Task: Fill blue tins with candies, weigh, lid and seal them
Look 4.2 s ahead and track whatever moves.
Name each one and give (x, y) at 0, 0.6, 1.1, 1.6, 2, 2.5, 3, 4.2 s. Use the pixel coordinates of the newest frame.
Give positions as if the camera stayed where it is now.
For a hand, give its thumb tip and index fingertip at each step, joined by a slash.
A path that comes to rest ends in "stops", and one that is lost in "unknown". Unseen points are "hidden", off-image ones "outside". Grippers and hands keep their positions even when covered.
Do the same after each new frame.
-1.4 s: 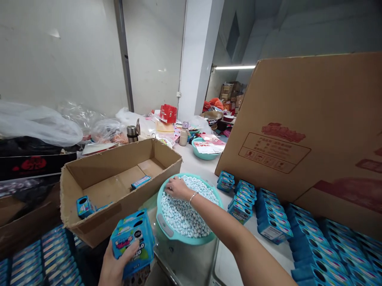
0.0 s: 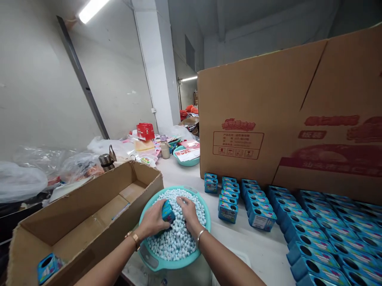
blue candy tin: (168, 208) (160, 203) (160, 201) (162, 200) (160, 198) (155, 211) (169, 215) (165, 202)
blue candy tin: (169, 215) (159, 210) (160, 208) (162, 207) (160, 205) (155, 220) (169, 223) (164, 211)
left hand: (168, 224)/(167, 201) (166, 214)/(156, 197) (164, 214)/(158, 194) (163, 214)/(159, 193) (164, 214)/(158, 193) (154, 230)/(159, 202) (164, 231)/(170, 210) (170, 213)/(162, 195)
right hand: (178, 198)/(177, 198) (169, 185)/(170, 187) (164, 187)/(165, 190) (169, 178)/(163, 188) (170, 177)/(160, 188) (173, 249)/(178, 208) (174, 215)/(175, 201) (169, 186)/(171, 188)

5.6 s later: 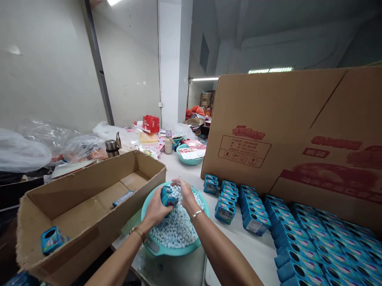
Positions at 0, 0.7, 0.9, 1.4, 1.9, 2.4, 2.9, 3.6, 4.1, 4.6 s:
blue candy tin: (168, 193) (170, 189) (171, 189) (166, 189) (169, 189) (186, 194) (229, 247) (226, 257) stops
blue candy tin: (167, 199) (168, 196) (170, 196) (165, 198) (170, 199) (193, 209) (236, 264) (184, 268) (185, 260) (184, 261)
left hand: (172, 203)/(168, 185) (172, 203)/(168, 185) (172, 202)/(169, 185) (172, 205)/(165, 187) (176, 204)/(168, 186) (198, 214)/(186, 189) (240, 281)/(230, 239) (187, 282)/(183, 258) (191, 270)/(188, 257) (172, 285)/(166, 262)
right hand: (178, 174)/(173, 179) (177, 175)/(173, 179) (176, 175)/(171, 179) (181, 172)/(173, 178) (176, 173)/(171, 179) (199, 185)/(191, 186) (258, 226)/(249, 224) (194, 206)/(191, 197) (168, 209)/(170, 209) (180, 183)/(179, 187)

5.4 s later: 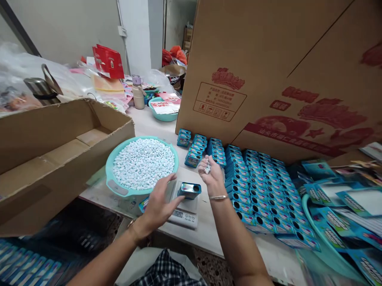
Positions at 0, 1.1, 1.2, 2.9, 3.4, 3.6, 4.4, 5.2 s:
blue candy tin: (190, 191) (190, 191) (190, 191) (190, 191) (197, 190) (202, 188) (205, 187) (201, 185)
handful of white candies: (207, 166) (231, 191) (229, 192) (221, 200) (213, 197) (213, 192) hidden (212, 193)
left hand: (180, 196)/(175, 176) (171, 184)/(172, 173) (173, 187)/(175, 175) (184, 194)/(186, 174) (198, 191)/(207, 186) (203, 190)/(212, 189) (206, 188)/(214, 186) (202, 189)/(206, 183)
right hand: (209, 155)/(209, 157) (232, 182)/(232, 186) (231, 184)/(231, 188) (224, 190)/(225, 192) (216, 188)/(217, 189) (216, 186)/(217, 186) unknown

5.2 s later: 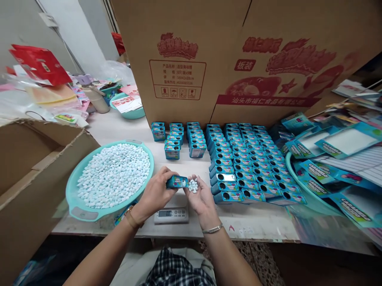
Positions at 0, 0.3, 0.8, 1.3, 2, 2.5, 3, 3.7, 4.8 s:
blue candy tin: (177, 182) (171, 188) (165, 190) (165, 190) (170, 189) (167, 189) (167, 190) (157, 145) (167, 155)
handful of white candies: (193, 185) (203, 186) (206, 190) (203, 189) (186, 178) hidden hidden hidden (193, 195)
left hand: (176, 187)/(180, 179) (169, 193)/(170, 179) (141, 195)/(132, 167) (159, 198)/(158, 173) (170, 197)/(170, 177) (167, 197)/(165, 175) (163, 197)/(161, 174) (154, 151)/(157, 144) (122, 227)/(113, 214)
right hand: (196, 176)/(197, 176) (203, 175)/(203, 175) (202, 178)/(203, 178) (200, 177)/(201, 178) (177, 174)/(176, 173) (192, 171)/(192, 168) (193, 176)/(190, 174) (202, 176)/(197, 175) (187, 182)/(188, 182)

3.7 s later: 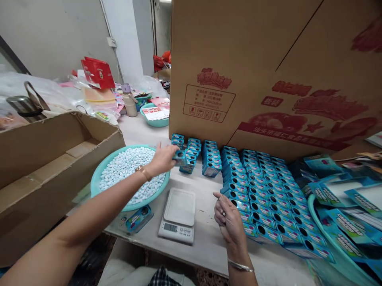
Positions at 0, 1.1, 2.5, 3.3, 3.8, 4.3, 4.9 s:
blue candy tin: (179, 156) (187, 166) stops
blue candy tin: (138, 219) (137, 220) (185, 198) (185, 197) (186, 198) (180, 200) (180, 200)
handful of white candies: hidden (206, 214) (201, 191) (194, 191) hidden hidden hidden
left hand: (175, 161)/(179, 154) (135, 227)/(132, 211) (190, 205)/(189, 189) (190, 203)/(192, 193) (191, 203)/(190, 193) (160, 207)/(158, 193) (160, 216)/(160, 202)
right hand: (220, 197)/(213, 194) (202, 199)/(202, 199) (205, 176)/(204, 176) (199, 178)/(196, 176) (202, 177)/(200, 176) (221, 191)/(218, 191) (212, 188)/(210, 186)

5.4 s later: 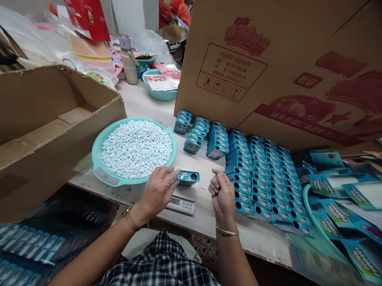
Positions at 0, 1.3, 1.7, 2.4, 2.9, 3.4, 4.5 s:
blue candy tin: (187, 178) (188, 177) (194, 179) (205, 178) (190, 178) (190, 179) (207, 177)
left hand: (177, 181)/(182, 172) (188, 185)/(185, 166) (192, 184)/(194, 174) (202, 182)/(209, 169) (187, 182)/(186, 170) (152, 184)/(150, 171) (201, 184)/(212, 166)
right hand: (218, 173)/(214, 171) (219, 182)/(218, 180) (216, 181)/(215, 180) (215, 179)/(216, 178) (221, 183)/(220, 180) (220, 184)/(219, 182) (215, 178)/(214, 175)

